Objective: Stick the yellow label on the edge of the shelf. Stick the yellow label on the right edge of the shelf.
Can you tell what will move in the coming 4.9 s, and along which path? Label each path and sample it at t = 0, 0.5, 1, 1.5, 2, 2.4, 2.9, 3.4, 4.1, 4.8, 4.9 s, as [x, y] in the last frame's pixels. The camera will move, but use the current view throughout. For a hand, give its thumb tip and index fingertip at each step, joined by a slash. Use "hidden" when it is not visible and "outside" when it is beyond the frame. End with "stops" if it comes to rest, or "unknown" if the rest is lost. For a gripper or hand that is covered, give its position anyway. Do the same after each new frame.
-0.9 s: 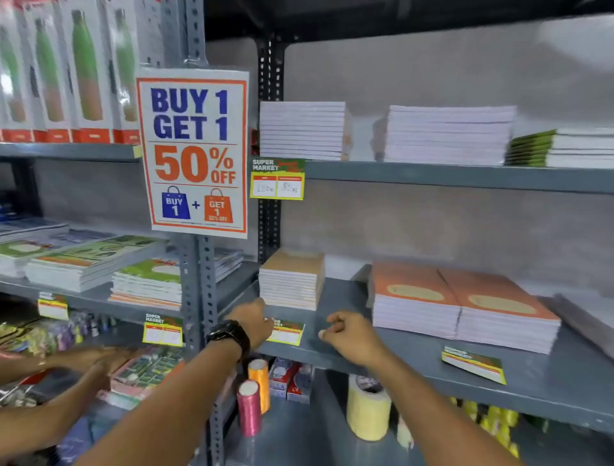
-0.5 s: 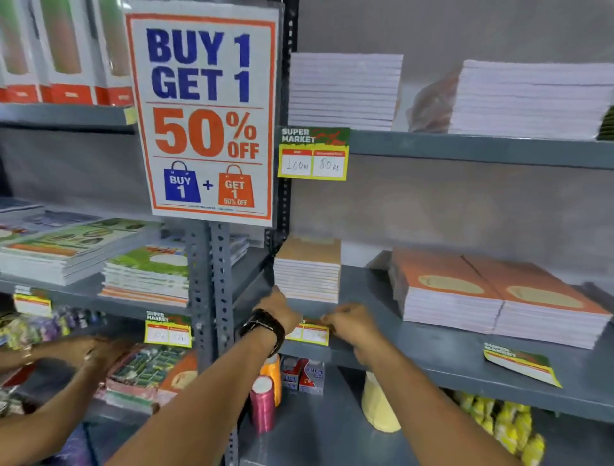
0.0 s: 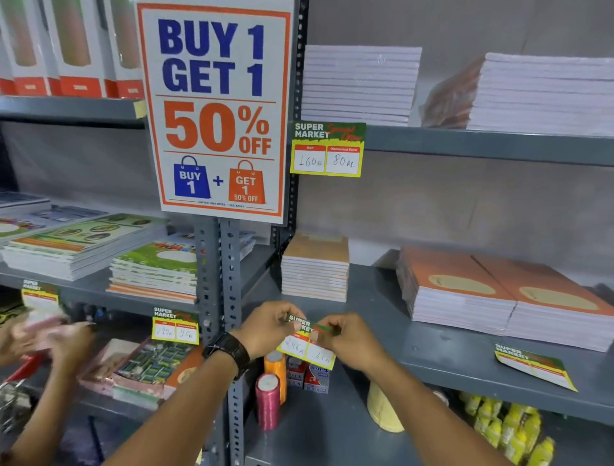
yellow and green price label: [308, 343] [304, 360] [302, 360] [304, 358] [305, 357] [314, 360] [327, 365] stops
yellow and green price label: [535, 366] [535, 366] [535, 366] [535, 366] [535, 366] [535, 366] [545, 368] [551, 359] [564, 422] [560, 411] [561, 412]
left hand: [301, 326]/[303, 325] [292, 346]/[295, 345] [291, 346]/[291, 343] [286, 346]/[287, 333] [319, 406]/[308, 355] [334, 370]/[331, 337] [523, 352]/[507, 360] [530, 360]/[518, 341] [553, 413]/[542, 404] [534, 395]/[529, 385] [533, 396]/[530, 382]
right hand: [311, 336]/[312, 337] [317, 351]/[315, 350] [316, 348]/[320, 353] [315, 343]/[326, 344] [325, 345]/[325, 346] [348, 351]/[343, 349] [577, 370]/[586, 371] [586, 373]/[592, 359] [582, 420]/[573, 415] [570, 405]/[580, 402] [570, 407]/[579, 400]

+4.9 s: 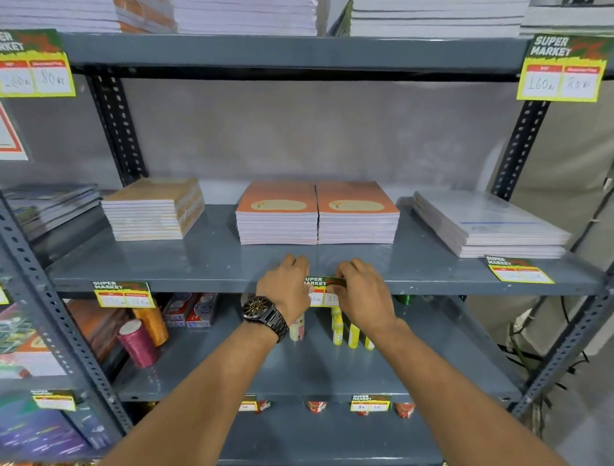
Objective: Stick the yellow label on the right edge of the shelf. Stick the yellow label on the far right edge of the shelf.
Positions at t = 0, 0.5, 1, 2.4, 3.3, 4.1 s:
yellow and green price label: [323, 291] [322, 291] hidden [345, 293] stops
yellow and green price label: [519, 270] [519, 270] [519, 270] [538, 302] [529, 298] [522, 297]
left hand: [308, 284]/[304, 274] [318, 288]/[306, 274] [378, 273]/[370, 272] [523, 293]/[516, 292] [513, 287]/[509, 289] [501, 288]/[495, 277]
right hand: [332, 286]/[339, 280] [327, 289]/[338, 277] [447, 273]/[441, 266] [543, 291]/[537, 286] [543, 284]/[544, 285] [535, 333]/[522, 297]

